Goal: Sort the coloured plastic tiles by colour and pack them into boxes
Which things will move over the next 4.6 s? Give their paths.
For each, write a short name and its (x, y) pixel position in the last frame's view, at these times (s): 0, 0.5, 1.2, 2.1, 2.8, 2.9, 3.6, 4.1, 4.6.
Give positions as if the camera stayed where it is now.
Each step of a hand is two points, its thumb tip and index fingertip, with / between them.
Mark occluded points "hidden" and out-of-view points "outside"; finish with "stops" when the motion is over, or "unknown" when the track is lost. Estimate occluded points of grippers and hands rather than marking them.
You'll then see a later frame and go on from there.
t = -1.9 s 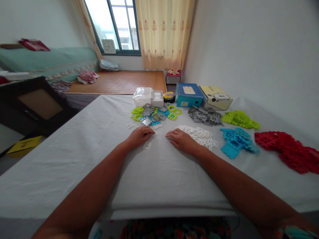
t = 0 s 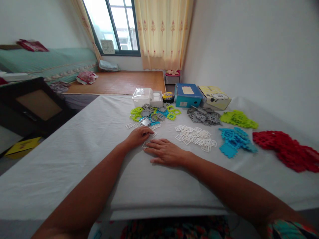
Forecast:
small white square frame: (146, 145) (152, 142) (161, 138) hidden hidden hidden hidden hidden hidden
heap of mixed green, grey and blue tiles: (152, 115) (152, 115) (152, 115) (152, 115) (152, 115) (152, 115) (150, 115) (144, 128) (144, 132)
left hand: (149, 134)/(154, 134) (148, 133)/(152, 133) (152, 136)/(159, 136) (148, 135)/(155, 136) (150, 133)/(155, 134) (154, 128)/(159, 128) (177, 112)/(175, 108) (156, 128)/(159, 122) (147, 108)/(142, 108)
right hand: (152, 161)/(145, 150) (155, 152)/(152, 146) (163, 142)/(160, 135) (208, 143)/(199, 129) (160, 161)/(155, 159) (161, 157)/(157, 157) (170, 146)/(164, 145) (166, 153)/(160, 152) (168, 155)/(162, 155)

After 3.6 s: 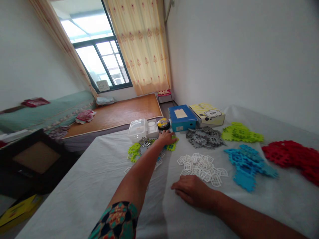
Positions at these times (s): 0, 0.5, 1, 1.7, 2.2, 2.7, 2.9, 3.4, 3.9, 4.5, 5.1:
heap of mixed green, grey and blue tiles: (151, 147) (146, 171) (147, 171) (150, 174) (149, 178) (145, 179) stops
lime green window tile: hidden hidden hidden (159, 181) (159, 181) (159, 181) (156, 179) (166, 177) (236, 131) hidden hidden
lime green square frame tile: hidden hidden hidden hidden hidden hidden hidden (162, 176) (162, 176) (160, 179) (240, 131)
left hand: (177, 139)/(175, 134) (159, 168)/(160, 159) (146, 143)/(141, 142) (130, 178)/(127, 173) (128, 160)/(133, 158) (128, 164)/(133, 161) (130, 164)/(134, 162) stops
right hand: (178, 192)/(171, 191) (176, 204)/(169, 204) (179, 207)/(172, 209) (173, 205)/(168, 203) (173, 192)/(164, 180) (168, 178)/(160, 170) (161, 192)/(156, 184) (177, 188)/(171, 183) (240, 133)/(240, 126) (165, 185)/(165, 184) (233, 135)/(234, 135)

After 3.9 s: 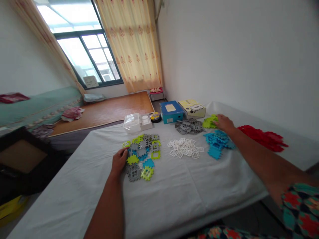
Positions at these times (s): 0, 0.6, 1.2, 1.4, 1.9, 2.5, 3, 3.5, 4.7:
lime green square frame tile: (156, 155) (153, 157) (214, 120) (218, 119) hidden hidden hidden hidden hidden
lime green toothed frame tile: (157, 143) (157, 143) (157, 143) (157, 143) (156, 143) (157, 147) (215, 118) hidden hidden
right hand: (215, 121)/(216, 117) (157, 161)/(157, 161) (209, 123)/(210, 123) (217, 119)/(219, 118) (155, 157)/(151, 152) (161, 150)/(159, 150) (217, 120)/(216, 119) (160, 143)/(157, 141) (142, 143)/(139, 142)

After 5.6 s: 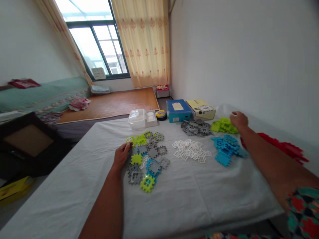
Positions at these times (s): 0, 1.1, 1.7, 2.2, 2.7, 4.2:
lime green open frame tile: (142, 138) (144, 136) (163, 150) hidden hidden hidden
solid lime green tile: (141, 142) (141, 142) (141, 142) (141, 142) (141, 142) (216, 120)
right hand: (230, 115)/(232, 113) (147, 140)/(142, 135) (167, 149)/(166, 146) unknown

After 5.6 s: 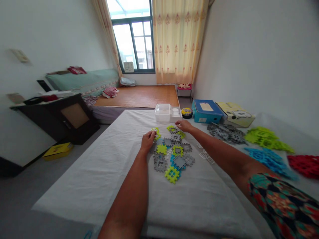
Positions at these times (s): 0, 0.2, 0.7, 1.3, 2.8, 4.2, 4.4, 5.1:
lime green cut-out tile: (171, 128) (170, 127) (176, 122) (265, 130) hidden hidden hidden hidden
solid lime green toothed tile: (161, 149) (161, 149) (161, 149) (161, 149) (161, 149) (161, 149) (160, 148) (195, 134)
right hand: (175, 126)/(174, 125) (168, 131)/(171, 125) (176, 122)/(174, 118) (265, 128)/(270, 127) (186, 138)/(181, 134) (189, 145)/(184, 141) (165, 153)/(157, 150) (202, 135)/(198, 134)

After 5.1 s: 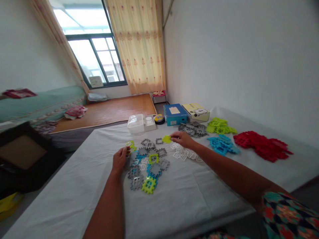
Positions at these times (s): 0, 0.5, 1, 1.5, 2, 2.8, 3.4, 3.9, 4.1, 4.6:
solid lime green toothed tile: (166, 139) (221, 121) hidden hidden hidden hidden hidden hidden hidden hidden
lime green square-hole tile: (153, 158) (153, 158) (153, 158) (154, 160) (160, 153) (222, 122) hidden hidden hidden hidden
lime green four-pane tile: (149, 185) (149, 185) (149, 185) (149, 185) (149, 185) (149, 185) (148, 188) (155, 173) (180, 145) (219, 123)
right hand: (171, 139)/(169, 138) (227, 121)/(226, 118) (212, 127)/(209, 127) (159, 160)/(147, 160) (162, 159)/(156, 149) (221, 124)/(223, 119) (149, 199)/(141, 185) (153, 185)/(148, 171) (180, 151)/(175, 143) (221, 126)/(220, 121)

